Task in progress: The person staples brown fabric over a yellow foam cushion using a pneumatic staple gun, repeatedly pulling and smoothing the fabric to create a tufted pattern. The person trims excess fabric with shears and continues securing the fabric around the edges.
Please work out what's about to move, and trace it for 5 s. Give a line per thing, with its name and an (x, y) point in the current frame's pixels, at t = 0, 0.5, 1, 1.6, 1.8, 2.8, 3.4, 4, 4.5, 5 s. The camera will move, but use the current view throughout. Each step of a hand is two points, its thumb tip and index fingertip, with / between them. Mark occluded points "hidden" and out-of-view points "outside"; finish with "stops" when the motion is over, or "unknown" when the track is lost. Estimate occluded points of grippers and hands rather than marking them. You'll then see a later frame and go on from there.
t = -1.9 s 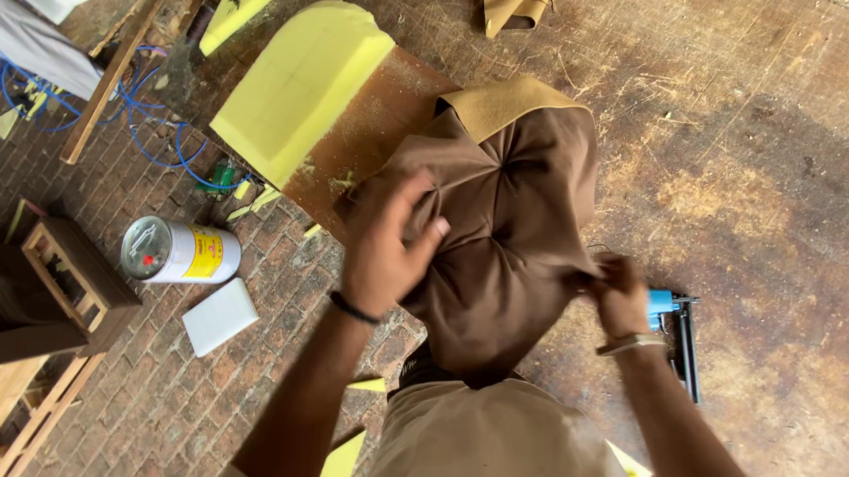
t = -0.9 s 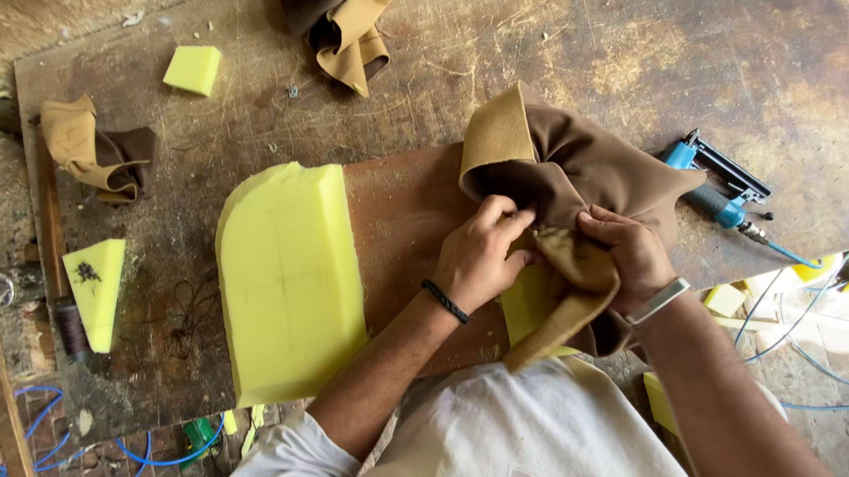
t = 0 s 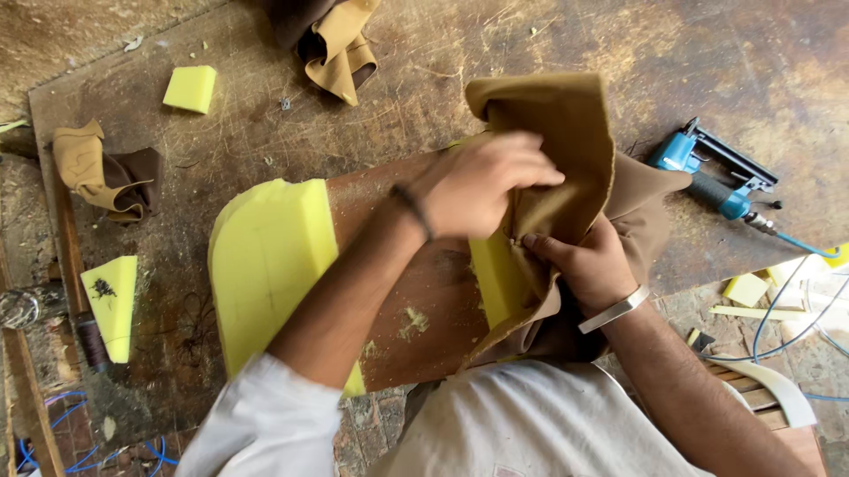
brown fabric with tan backing: (577, 205) (571, 208) (569, 211) (570, 209) (567, 209) (561, 206) (558, 214) (564, 214) (543, 214) (552, 221)
dark tufting thread: hidden (486, 204) (497, 241) (500, 251) (499, 246) (492, 236) (490, 231) (493, 235) (462, 270) (475, 238)
left hand: (496, 178)/(563, 176) (484, 233)/(489, 237) (493, 243)/(489, 246) (490, 255)/(483, 269) (492, 251)/(482, 268) (466, 214)/(475, 242) (471, 202)/(473, 231) (468, 220)/(474, 242) (425, 286)/(428, 293) (409, 200)/(429, 231)
right hand: (538, 243)/(549, 205) (539, 238)/(542, 205) (547, 233)/(559, 194) (554, 224)/(585, 175) (557, 224)/(588, 178) (551, 226)/(579, 193) (549, 228)/(575, 196) (556, 233)/(579, 204) (552, 243)/(569, 222) (552, 226)/(583, 187)

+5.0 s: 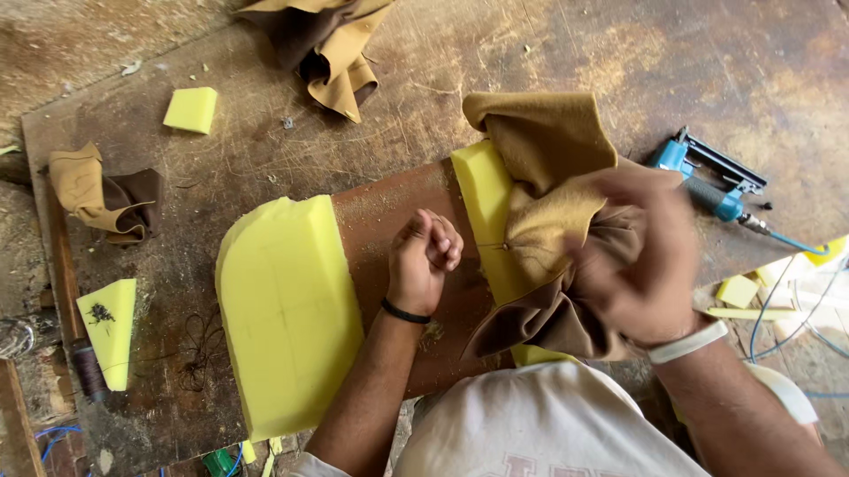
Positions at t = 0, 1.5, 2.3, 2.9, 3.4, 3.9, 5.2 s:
brown fabric with tan backing: (557, 225) (535, 181) (544, 202) (531, 217) stops
blue pneumatic staple gun: (710, 175) (658, 155) (549, 146) (567, 141) (568, 146) (575, 154) (576, 150)
dark tufting thread: (480, 246) (410, 216) (410, 216) (448, 208) (447, 216) (463, 214) (444, 219)
left hand: (415, 211)/(436, 241) (516, 249)/(475, 214) (527, 241)/(504, 218) (449, 211)/(454, 204) (458, 214)/(458, 208) (480, 207)/(478, 206) (455, 202)/(458, 203)
right hand: (558, 230)/(585, 192) (640, 196)/(660, 145) (588, 181)/(582, 171) (602, 168)/(603, 157) (605, 174)/(615, 155) (613, 176)/(621, 164) (615, 173)/(626, 162)

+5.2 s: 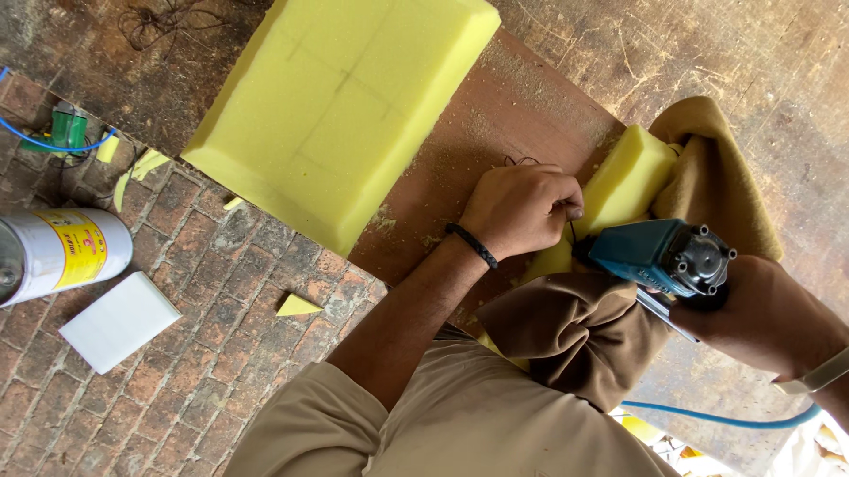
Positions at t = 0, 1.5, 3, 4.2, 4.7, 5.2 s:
wooden frame with yellow foam cushions: (484, 159) (484, 159) (484, 159) (400, 40) outside hidden
blue pneumatic staple gun: (661, 262) (763, 337) hidden hidden hidden hidden
dark tufting thread: (570, 223) (527, 224) hidden hidden hidden hidden
left hand: (565, 206)/(567, 210) (505, 231)/(490, 230) (241, 50)/(256, 55) (267, 132)/(287, 103) outside outside
right hand: (676, 314)/(688, 314) (700, 345)/(709, 344) (284, 103)/(299, 31) (327, 61)/(331, 39) outside outside

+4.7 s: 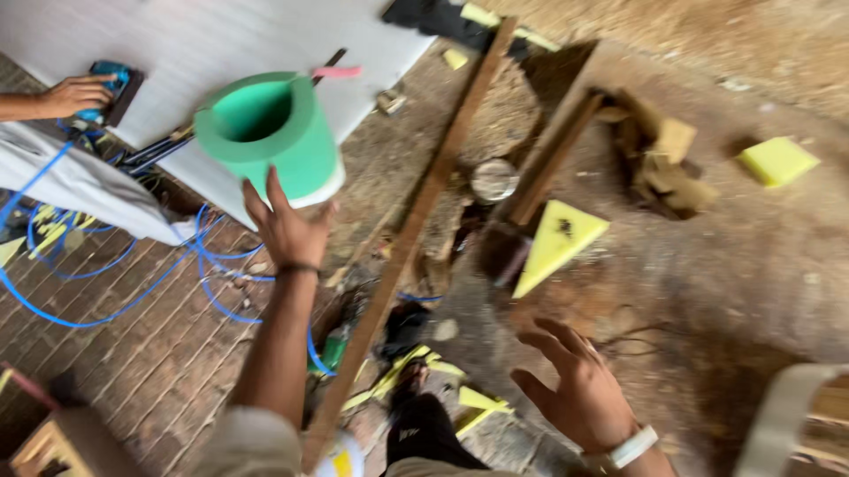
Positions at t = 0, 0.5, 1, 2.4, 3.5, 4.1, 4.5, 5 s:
wooden frame with yellow foam cushions: (809, 424) hidden hidden outside outside outside stops
large metal shears: hidden (198, 108) (222, 111) outside outside outside outside outside
green foam cylinder: (272, 136) (355, 117) (360, 147) stops
left hand: (336, 203)/(269, 165) (370, 170)/(350, 142) (214, 136)/(207, 124) outside outside outside outside outside
right hand: (517, 372)/(523, 330) (405, 365)/(409, 329) (421, 389)/(430, 363) outside outside outside outside outside

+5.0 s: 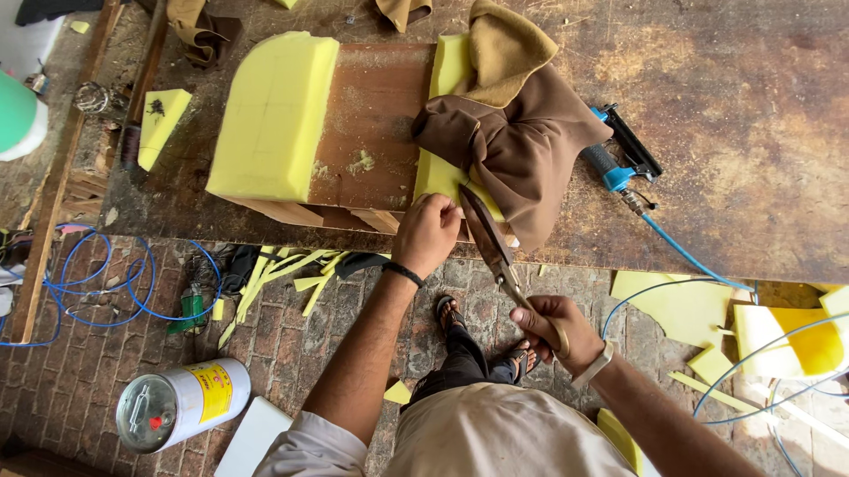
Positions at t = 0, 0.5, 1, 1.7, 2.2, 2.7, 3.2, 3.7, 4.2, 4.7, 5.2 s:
brown fabric with tan backing: (517, 126) (512, 115) (481, 102) (441, 93) (472, 72) (472, 72) (472, 72) (472, 72) (472, 72) (386, 136) (344, 180)
wooden frame with yellow foam cushions: (369, 133) (369, 133) (369, 133) (368, 125) (362, 122) (362, 122) (362, 122) (362, 118) (312, 153) (301, 142) (301, 142)
large metal shears: (507, 272) (617, 253) (602, 251) (591, 199) (589, 205) (548, 190) (554, 195) (579, 188) (587, 149) (564, 176) (519, 182)
left hand: (458, 213)/(452, 217) (548, 219)/(558, 208) (376, 164)/(360, 141) (394, 78)/(388, 40) (496, 137)/(491, 138) (479, 115)/(480, 117) (465, 110)/(470, 107) (507, 144)/(481, 114) (420, 259)/(410, 220) (357, 132)/(347, 113) (423, 114)/(413, 100)
right hand: (517, 313)/(530, 334) (606, 311)/(596, 329) (597, 302)/(590, 320) (620, 232)/(634, 250) (622, 236)/(630, 253) (586, 206)/(586, 238) (606, 209)/(603, 245) (607, 223)/(615, 240) (615, 189)/(627, 208) (593, 205)/(603, 219) (556, 199)/(566, 221)

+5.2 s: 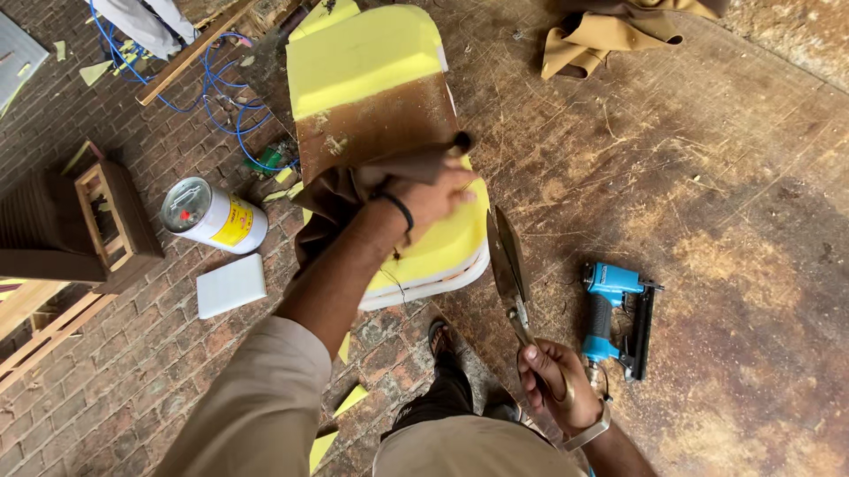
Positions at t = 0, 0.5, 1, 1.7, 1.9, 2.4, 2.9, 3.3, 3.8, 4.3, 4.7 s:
brown fabric with tan backing: (358, 199) (369, 191) (369, 191) (386, 179) (367, 200) (452, 245) (419, 241) (428, 243) (422, 242) (383, 230) (392, 212)
wooden frame with yellow foam cushions: (381, 139) (381, 139) (381, 139) (381, 139) (381, 139) (381, 139) (381, 139) (381, 139) (387, 135) (442, 144) (447, 133)
large metal shears: (517, 305) (492, 292) (468, 277) (540, 211) (497, 203) (433, 155) stops
left hand: (478, 190)/(483, 171) (470, 178)/(469, 176) (467, 179)/(469, 181) (400, 234)/(357, 186) (443, 228)/(440, 210) (390, 288)/(392, 240) (346, 211)/(320, 192) (309, 205)/(298, 199) (372, 224)/(335, 190) (352, 154)/(338, 114) (388, 206)/(381, 184)
right hand: (531, 347)/(527, 370) (519, 333)/(510, 364) (501, 316)/(493, 345) (541, 230)/(554, 235) (534, 215)/(539, 213) (587, 247)/(580, 240) (492, 247)/(498, 213) (508, 130)/(519, 146) (484, 211)/(501, 202) (484, 252)/(483, 236) (434, 165)/(452, 165)

